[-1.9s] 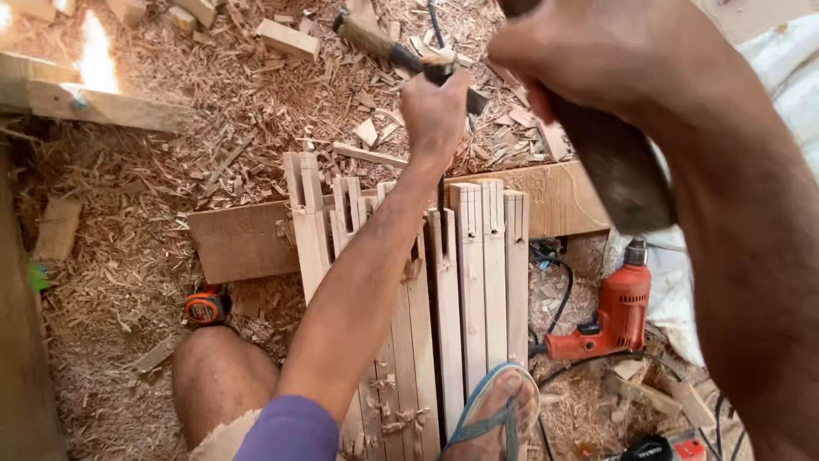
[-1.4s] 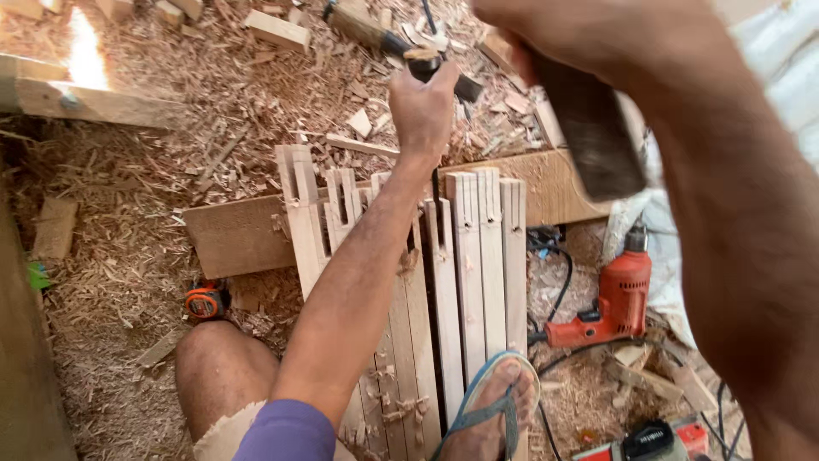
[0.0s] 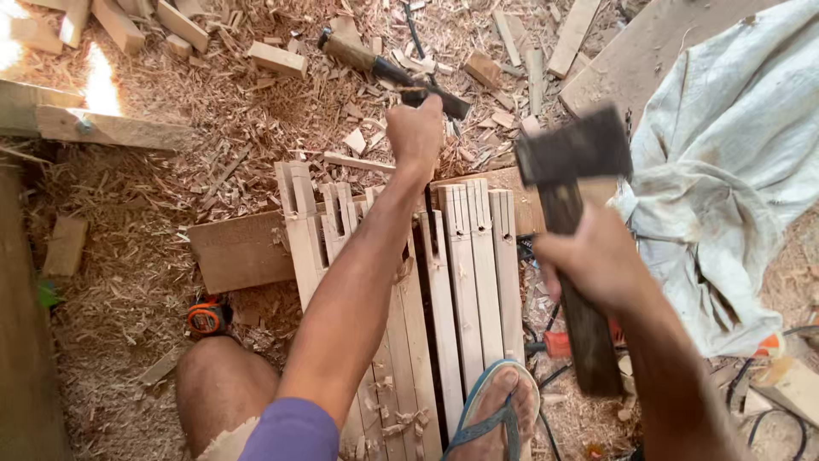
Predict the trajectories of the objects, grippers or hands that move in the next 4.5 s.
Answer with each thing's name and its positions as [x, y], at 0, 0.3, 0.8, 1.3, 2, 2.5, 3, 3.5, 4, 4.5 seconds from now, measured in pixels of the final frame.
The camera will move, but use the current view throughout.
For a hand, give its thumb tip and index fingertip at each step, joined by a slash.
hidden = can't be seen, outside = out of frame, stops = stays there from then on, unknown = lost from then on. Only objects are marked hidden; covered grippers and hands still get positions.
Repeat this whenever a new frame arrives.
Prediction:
hatchet with dark wooden handle: [566, 218] [539, 342] [526, 345] [528, 344] [528, 343] [537, 335] [472, 227] [534, 215] [673, 238] [506, 238]
chisel with round wooden handle end: [420, 151] [412, 148] [390, 189] [394, 260] [395, 243] [423, 214] [429, 214] [438, 194] [437, 193] [420, 131]
left hand: [438, 105]/[440, 116] [432, 96]/[431, 109] [427, 117]/[421, 136] [420, 207]/[418, 232] [416, 203]/[418, 226] [452, 176]/[453, 193] [470, 182]/[469, 185] [473, 177]/[468, 179] [472, 161]/[464, 179] [454, 90]/[455, 103]
right hand: [540, 251]/[548, 256] [522, 364]/[522, 358] [509, 362]/[516, 364] [510, 359]/[518, 364] [509, 357]/[520, 368] [516, 351]/[526, 358] [481, 258]/[496, 227] [516, 265]/[523, 240] [573, 267]/[586, 256] [501, 281]/[500, 230]

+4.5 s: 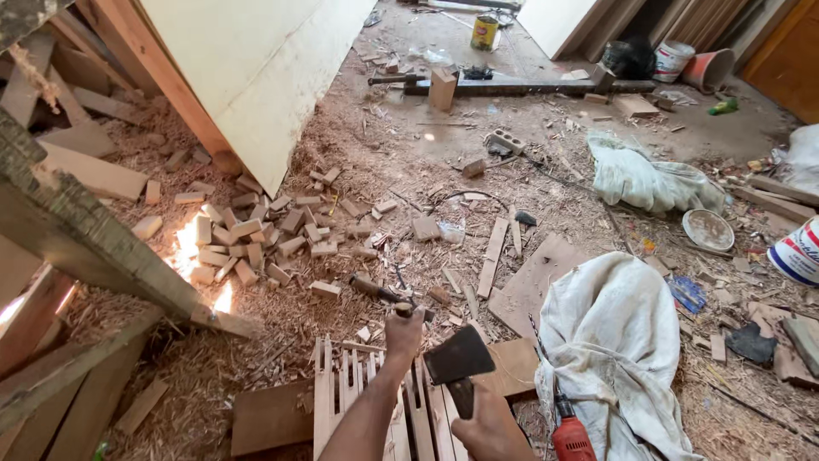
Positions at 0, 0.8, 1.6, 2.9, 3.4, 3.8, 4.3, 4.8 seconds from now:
hatchet with dark wooden handle: [463, 391] [446, 396] [535, 425] outside outside outside outside outside
chisel with round wooden handle end: [406, 333] [415, 406] [426, 409] [432, 456] [383, 338] [377, 338] [420, 331] [430, 324]
left hand: [424, 309]/[425, 316] [440, 393]/[447, 393] [450, 389]/[437, 406] outside [424, 339]/[416, 356] [392, 318]/[390, 331] [436, 301]/[435, 309] [450, 308]/[448, 321]
right hand: [464, 422]/[460, 388] [450, 406]/[461, 379] [502, 435]/[512, 416] outside outside outside outside outside

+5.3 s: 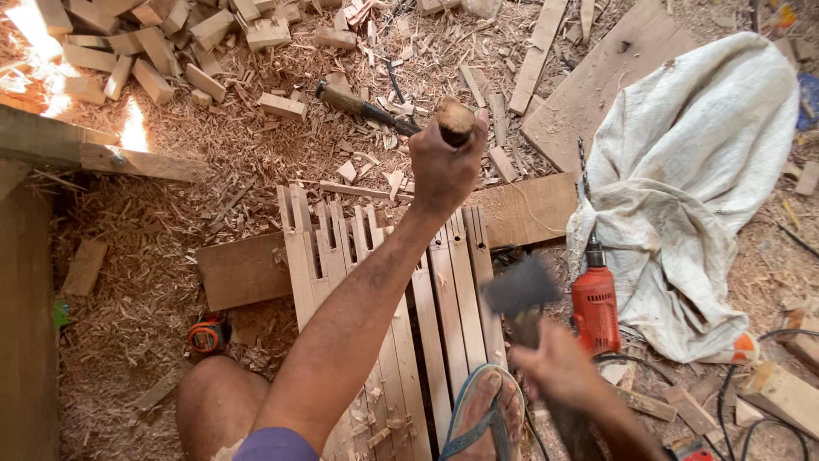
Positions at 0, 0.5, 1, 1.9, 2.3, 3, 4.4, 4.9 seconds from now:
hatchet with dark wooden handle: [529, 333] [506, 130] [637, 93] [739, 12] [498, 129] [543, 196] [489, 347] [733, 184]
chisel with round wooden handle end: [450, 147] [451, 153] [451, 133] [458, 139] [449, 151] [447, 159] [432, 165] [472, 130]
left hand: [479, 116]/[474, 123] [485, 108]/[483, 123] [476, 108]/[474, 120] [485, 116]/[483, 140] [479, 117]/[483, 137] [471, 130]/[471, 147] [463, 127]/[463, 147] [506, 104]/[496, 120]
right hand: [515, 351]/[523, 353] [519, 168]/[535, 144] outside [647, 99]/[679, 74] [501, 180]/[517, 171] [521, 238]/[530, 223] [474, 365]/[483, 364] [662, 219]/[672, 220]

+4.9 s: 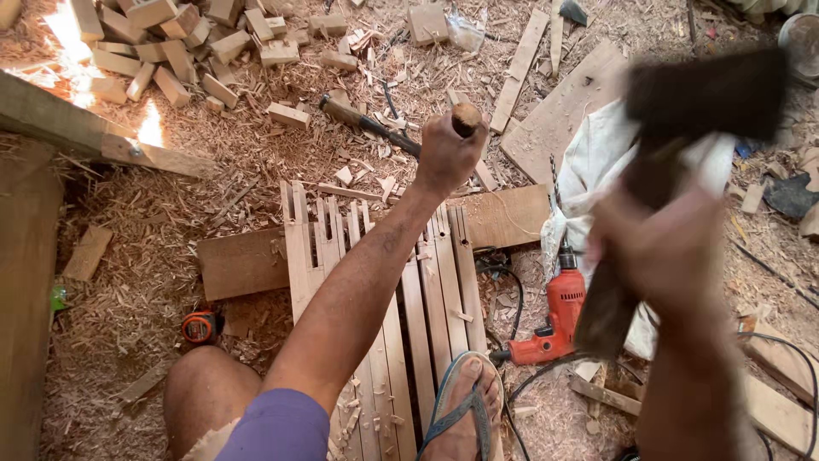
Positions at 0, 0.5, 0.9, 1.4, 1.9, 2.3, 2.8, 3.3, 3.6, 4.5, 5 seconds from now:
hatchet with dark wooden handle: [659, 173] [544, 120] [474, 116] [602, 27] [649, 63] [540, 152] [487, 160] [454, 342] [455, 344] [453, 340] [449, 335]
chisel with round wooden handle end: [458, 141] [443, 132] [439, 146] [449, 150] [447, 158] [416, 147] [423, 166] [415, 156] [402, 206] [430, 352] [422, 340]
left hand: [486, 119]/[478, 133] [466, 114]/[466, 128] [466, 114]/[466, 131] [470, 128]/[468, 145] [468, 134]/[467, 154] [432, 109]/[437, 120] [438, 122]/[439, 126] [429, 103]/[437, 119] [428, 179]/[422, 197] [493, 458]/[510, 396] [449, 410]/[468, 375]
right hand: [609, 203]/[617, 204] [539, 167]/[556, 142] [486, 150]/[495, 136] [524, 25]/[546, 40] outside [520, 190]/[533, 175] [487, 190]/[488, 170] [440, 355]/[442, 350] [443, 363]/[448, 363] [442, 350]/[428, 360] [442, 350]/[431, 346]

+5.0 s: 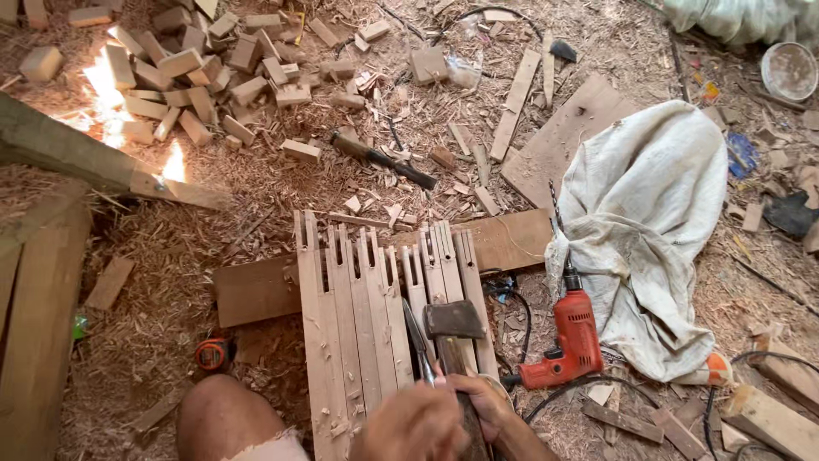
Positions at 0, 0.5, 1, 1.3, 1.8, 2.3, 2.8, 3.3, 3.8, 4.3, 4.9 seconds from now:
hatchet with dark wooden handle: [454, 361] [453, 366] [468, 359] [512, 322] [676, 131] [688, 132] [595, 110] [520, 162] [491, 209] [481, 374] [474, 362]
chisel with round wooden handle end: [426, 365] [413, 349] [406, 189] [406, 199] [439, 192] [451, 180] [445, 185] [424, 179] [420, 186] [416, 200] [389, 232]
left hand: [454, 437]/[471, 400] [443, 349]/[430, 334] [435, 160]/[432, 181] [433, 177]/[430, 195] [465, 171]/[462, 190] [474, 163]/[468, 183] [467, 165]/[463, 185] [441, 142]/[442, 156] [441, 142]/[444, 154] [429, 160]/[431, 171] [414, 204]/[416, 219]
right hand: [447, 376]/[436, 373] [442, 364]/[430, 376] [456, 373]/[461, 366] [491, 340]/[499, 335] [600, 154]/[616, 173] [622, 97]/[630, 130] [555, 145]/[568, 158] [508, 202]/[524, 186] [484, 241]/[490, 224] [471, 397]/[468, 380] [465, 381]/[465, 373]

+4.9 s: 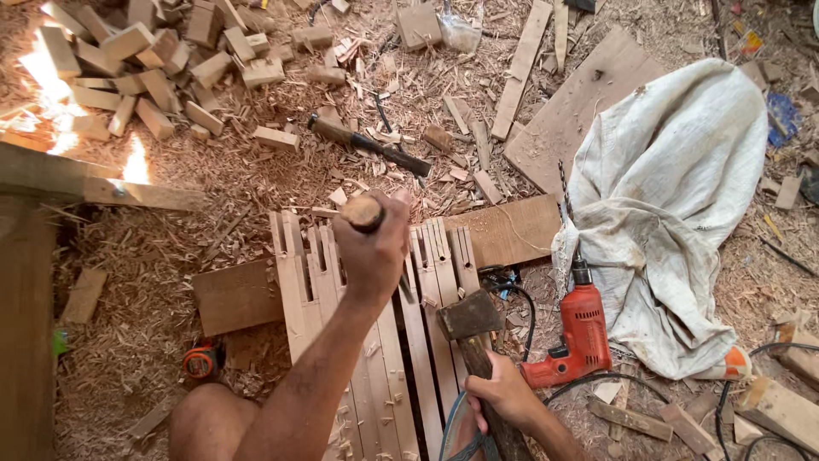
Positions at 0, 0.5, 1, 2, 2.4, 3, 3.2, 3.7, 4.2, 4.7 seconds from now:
hatchet with dark wooden handle: [477, 361] [479, 351] [524, 366] [528, 342] [541, 374] [510, 352] [513, 359] [502, 387] [503, 390] [629, 305]
chisel with round wooden handle end: [376, 236] [390, 232] [435, 280] [431, 174] [437, 336] [428, 246] [429, 237] [424, 292] [389, 218] [433, 183]
left hand: [403, 202]/[406, 219] [419, 203]/[416, 227] [466, 252]/[453, 280] [458, 156]/[458, 170] [473, 348]/[462, 356] [457, 228]/[448, 235] [454, 220]/[440, 247] [460, 267]/[443, 296] [423, 187]/[410, 219] [461, 164]/[454, 189]
right hand: [467, 383]/[467, 372] [468, 374]/[471, 354] [503, 380]/[510, 376] [506, 353]/[524, 346] [517, 390]/[507, 375] [491, 356]/[499, 331] [489, 373]/[500, 358] [483, 395]/[486, 386] [483, 397]/[489, 385] [576, 297]/[582, 310]

